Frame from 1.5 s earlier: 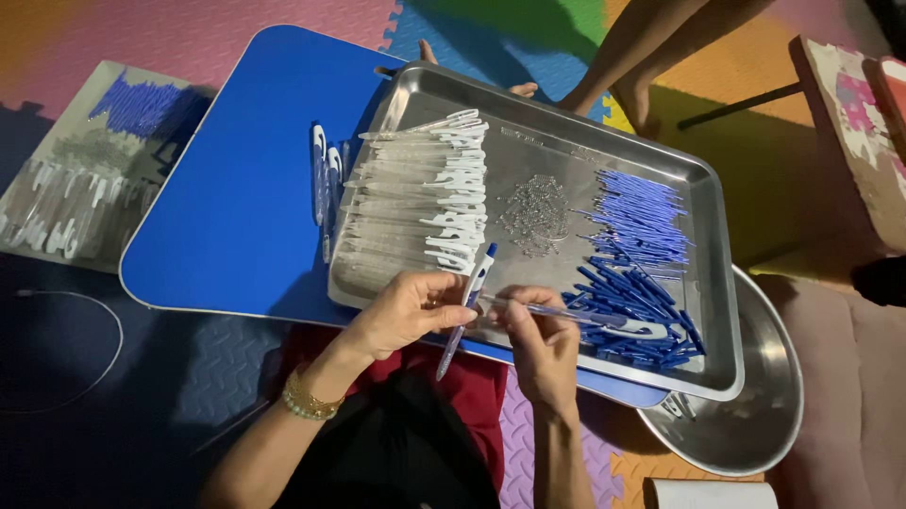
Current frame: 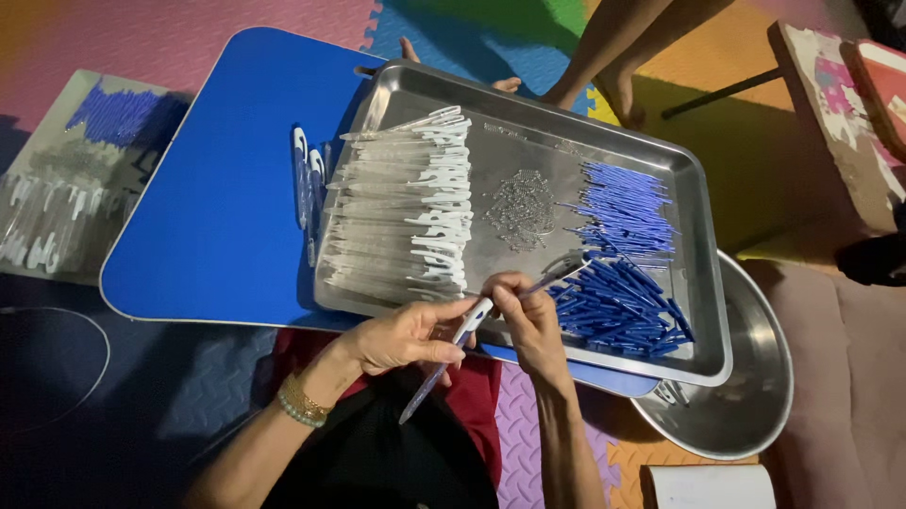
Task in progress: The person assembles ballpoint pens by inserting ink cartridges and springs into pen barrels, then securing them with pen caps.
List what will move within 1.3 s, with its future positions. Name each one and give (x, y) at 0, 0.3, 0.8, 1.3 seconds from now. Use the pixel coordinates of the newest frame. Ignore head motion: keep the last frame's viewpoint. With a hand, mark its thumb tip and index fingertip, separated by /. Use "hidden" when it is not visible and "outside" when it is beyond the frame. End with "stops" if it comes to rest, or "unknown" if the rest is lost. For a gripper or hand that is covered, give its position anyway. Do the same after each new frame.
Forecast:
clear pen with white clip: (446, 359) (449, 370) (449, 378) (466, 298)
clear pen barrel with blue refill and white clip: (535, 287) (554, 258) (626, 269) (573, 278)
left hand: (463, 359)/(484, 301) (465, 372)/(489, 309) (469, 374)/(494, 307) (485, 308)/(498, 297)
right hand: (497, 288)/(486, 291) (517, 268)/(496, 290) (605, 276)/(596, 287) (545, 286)/(522, 278)

